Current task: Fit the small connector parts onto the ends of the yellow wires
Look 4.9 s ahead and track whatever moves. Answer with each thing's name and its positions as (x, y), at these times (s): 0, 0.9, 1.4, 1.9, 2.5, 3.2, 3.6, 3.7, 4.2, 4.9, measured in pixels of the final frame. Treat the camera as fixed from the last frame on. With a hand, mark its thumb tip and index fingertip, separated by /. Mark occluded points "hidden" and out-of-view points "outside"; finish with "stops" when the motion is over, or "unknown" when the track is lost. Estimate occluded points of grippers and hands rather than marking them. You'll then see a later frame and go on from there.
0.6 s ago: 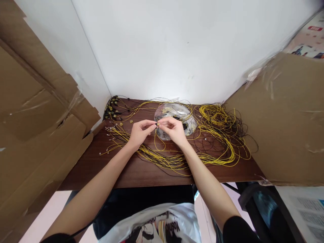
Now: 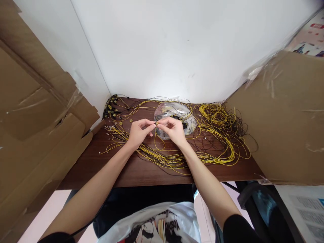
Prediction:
right hand: (158, 126)/(158, 124) (157, 126)/(158, 125) (160, 123)/(159, 123) (154, 130)/(158, 135) (172, 118)/(168, 118) (176, 122)/(170, 120) (173, 123)/(169, 121) (173, 123)/(170, 123) (174, 118)/(172, 118) (171, 119)/(167, 119)

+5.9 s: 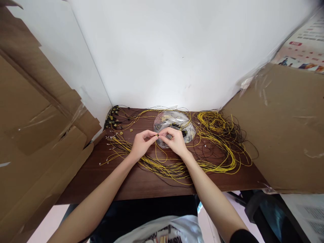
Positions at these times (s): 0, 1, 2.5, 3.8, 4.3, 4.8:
yellow wire with black connector: (157, 155) (156, 155) (161, 149) stops

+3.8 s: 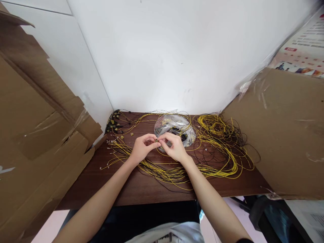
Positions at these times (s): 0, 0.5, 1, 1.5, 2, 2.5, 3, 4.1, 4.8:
yellow wire with black connector: (162, 153) (162, 153) (162, 154) (160, 158) (161, 159) (162, 153) (159, 154) (255, 86) (156, 114)
left hand: (161, 145)/(158, 141) (161, 144)/(158, 140) (160, 143)/(158, 139) (158, 141)/(159, 138) (159, 143)/(159, 139) (161, 145)/(159, 140) (156, 139)/(154, 135) (117, 116)/(114, 122) (129, 123)/(126, 126)
right hand: (161, 141)/(158, 142) (161, 140)/(158, 141) (161, 140)/(158, 141) (162, 138)/(159, 139) (161, 139)/(159, 139) (159, 140)/(158, 141) (157, 146)/(155, 148) (286, 96)/(258, 118) (189, 110)/(187, 110)

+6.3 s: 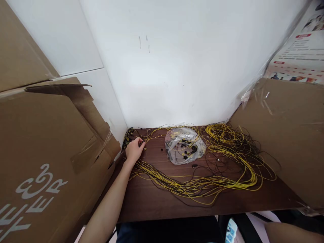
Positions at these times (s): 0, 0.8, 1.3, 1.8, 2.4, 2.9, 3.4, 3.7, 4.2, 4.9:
thin yellow wire: hidden hidden hidden hidden hidden (169, 171) (170, 169) (170, 169) (174, 168) (173, 163)
left hand: (144, 142)/(142, 143) (145, 142)/(142, 143) (144, 142)/(143, 141) (148, 143)/(149, 143) (165, 155)/(167, 156) (165, 156)/(168, 157) (165, 156)/(168, 157) (165, 156)/(168, 157) (166, 157)/(168, 157) (168, 159)/(170, 161)

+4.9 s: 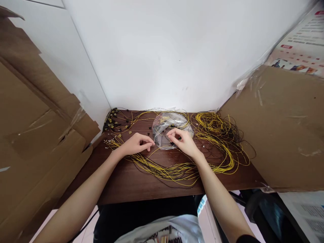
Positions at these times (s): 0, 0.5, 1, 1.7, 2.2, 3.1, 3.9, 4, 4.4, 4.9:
thin yellow wire: (157, 148) (156, 149) (162, 137) (169, 131) (170, 132) (167, 132) (169, 131) (169, 131) (162, 127) (152, 135)
left hand: (153, 145)/(155, 146) (153, 146)/(156, 147) (153, 146)/(153, 148) (152, 143)/(152, 146) (151, 144)/(154, 145) (149, 147)/(155, 145) (152, 144)/(155, 144) (152, 141)/(155, 142) (144, 128)/(146, 125) (134, 121)/(135, 119)
right hand: (168, 137)/(167, 137) (162, 146)/(163, 148) (173, 131)/(172, 133) (187, 123)/(187, 125) (189, 122)/(190, 124) (178, 126)/(177, 129) (186, 122)/(184, 126) (186, 122)/(185, 125) (179, 125)/(179, 129) (164, 142)/(166, 146)

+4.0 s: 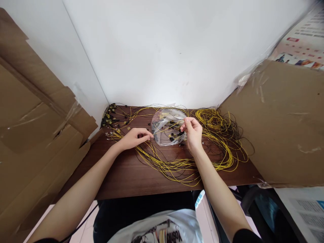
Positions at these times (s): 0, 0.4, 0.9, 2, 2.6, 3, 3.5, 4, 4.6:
thin yellow wire: (169, 128) (161, 123) (151, 131) (158, 136) (157, 135) (152, 132) (152, 134) (157, 134) (169, 147)
left hand: (151, 137)/(154, 139) (142, 123)/(144, 121) (133, 116)/(134, 115) (156, 134)/(160, 134) (154, 133)/(157, 128) (139, 120)/(138, 116) (130, 117)/(127, 114) (141, 122)/(141, 119) (168, 148)/(172, 145)
right hand: (186, 118)/(184, 122) (179, 121)/(179, 125) (163, 139)/(165, 142) (160, 137)/(160, 141) (160, 138)/(159, 141) (164, 144)/(163, 149) (169, 152)/(167, 154) (173, 146)/(170, 149) (169, 150)/(169, 154)

